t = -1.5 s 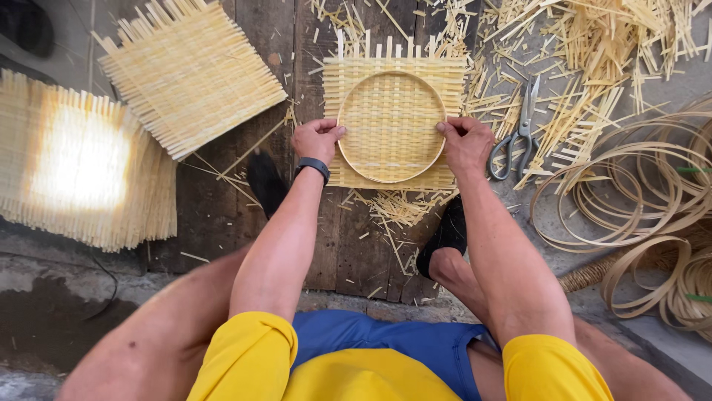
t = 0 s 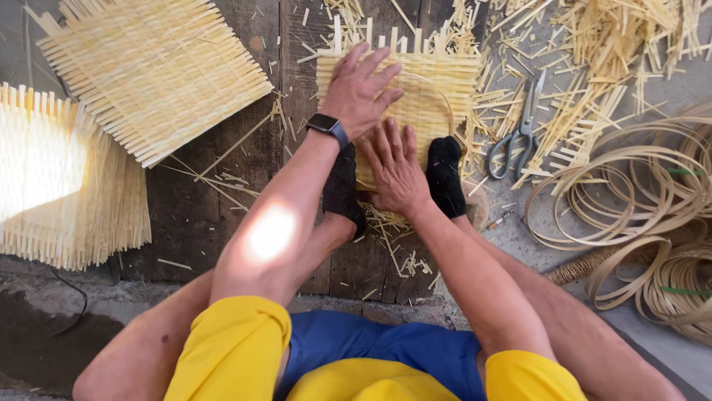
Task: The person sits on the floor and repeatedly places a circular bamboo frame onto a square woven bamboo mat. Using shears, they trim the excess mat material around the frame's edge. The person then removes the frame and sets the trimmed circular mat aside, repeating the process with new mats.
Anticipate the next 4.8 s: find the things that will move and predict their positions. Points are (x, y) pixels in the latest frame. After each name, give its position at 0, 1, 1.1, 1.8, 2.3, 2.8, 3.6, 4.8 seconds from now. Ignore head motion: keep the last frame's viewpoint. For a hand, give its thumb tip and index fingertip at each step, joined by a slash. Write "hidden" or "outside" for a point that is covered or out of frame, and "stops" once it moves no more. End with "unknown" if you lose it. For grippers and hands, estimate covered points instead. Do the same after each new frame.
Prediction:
woven bamboo mat: (400, 117) (412, 122) (409, 124) (388, 144) (390, 147) (394, 152) (387, 147) (390, 137)
circular bamboo frame: (398, 128) (403, 130) (402, 133) (390, 140) (392, 142) (395, 147) (386, 141) (395, 138)
metal shears: (522, 129) (522, 129) (522, 129) (522, 129) (522, 129) (522, 129) (522, 129) (533, 141)
left hand: (393, 87)/(389, 70) (402, 73)/(399, 68) (403, 74)/(397, 72) (396, 70)/(382, 87) (396, 74)/(378, 74) (355, 107)/(349, 113) (336, 115)/(337, 134) (363, 180)/(378, 166)
right hand: (375, 190)/(368, 134) (368, 174)/(372, 135) (391, 141)/(392, 110) (421, 81)/(420, 97) (412, 70)/(407, 87) (364, 82)/(382, 90) (334, 97)/(360, 96) (495, 172)/(505, 163)

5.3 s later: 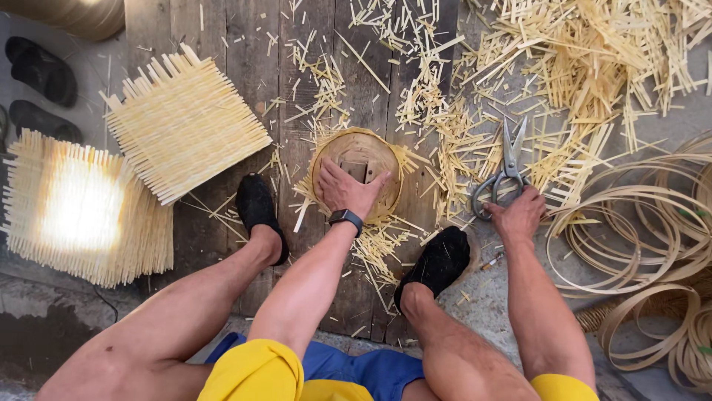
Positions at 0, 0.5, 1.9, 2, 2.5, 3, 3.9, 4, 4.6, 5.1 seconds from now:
woven bamboo mat: (356, 178) (377, 177) (397, 187) (395, 183) (400, 184) (392, 177) (397, 179) (397, 179) (397, 175) (402, 182)
circular bamboo frame: (356, 176) (377, 177) (398, 184) (396, 181) (400, 183) (392, 177) (397, 179) (397, 178) (397, 175) (402, 182)
round wooden mold with block handle: (356, 172) (379, 174) (398, 183) (397, 180) (402, 182) (394, 177) (398, 178) (398, 177) (399, 175) (402, 181)
metal shears: (508, 170) (498, 187) (457, 175) (461, 177) (468, 179) (469, 175) (469, 171) (467, 170) (466, 163) (457, 173)
left hand: (386, 174)/(325, 151) (400, 192)/(373, 142) (405, 217)/(413, 157) (415, 213)/(406, 151) (403, 213)/(425, 167) (422, 200)/(400, 152) (407, 210)/(420, 168) (405, 210)/(422, 171) (425, 193)/(394, 143) (423, 204)/(412, 152)
right hand: (487, 207)/(526, 191) (484, 216)/(485, 204) (472, 186)/(484, 181) (478, 188)/(488, 184) (483, 187)/(494, 188) (484, 184)/(494, 183) (486, 180)/(498, 173) (477, 181)/(498, 176) (472, 185)/(501, 168) (464, 196)/(492, 192)

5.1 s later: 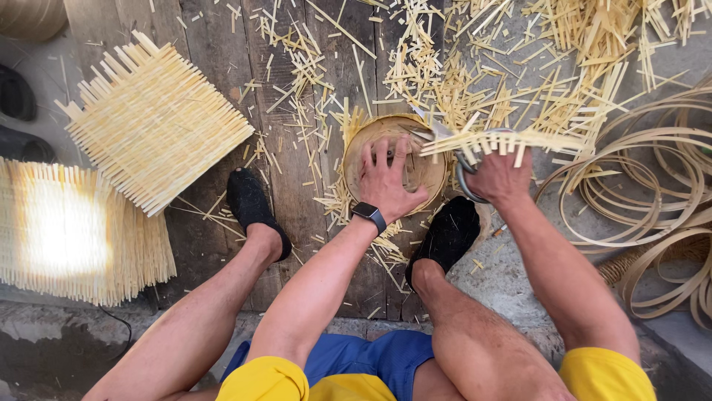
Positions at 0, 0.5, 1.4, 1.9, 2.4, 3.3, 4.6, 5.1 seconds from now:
woven bamboo mat: (395, 166) (391, 167) (388, 164) (388, 164) (382, 167) (398, 174) (388, 170) (379, 163)
circular bamboo frame: (395, 166) (391, 167) (388, 164) (388, 164) (382, 167) (398, 174) (388, 170) (379, 163)
metal shears: (454, 145) (450, 137) (460, 136) (452, 134) (512, 119) (525, 121) stops
left hand: (421, 186)/(401, 133) (407, 198)/(415, 143) (382, 185)/(409, 141) (415, 184)/(407, 140) (402, 184)/(407, 142) (416, 131)/(413, 124) (362, 203)/(370, 202) (351, 195)/(346, 180)
right hand: (465, 168)/(494, 159) (465, 156)/(492, 143) (475, 151)/(493, 140) (466, 155)/(487, 139) (500, 136)/(524, 141) (433, 162)/(438, 160) (419, 196)/(416, 203) (433, 190)/(438, 180)

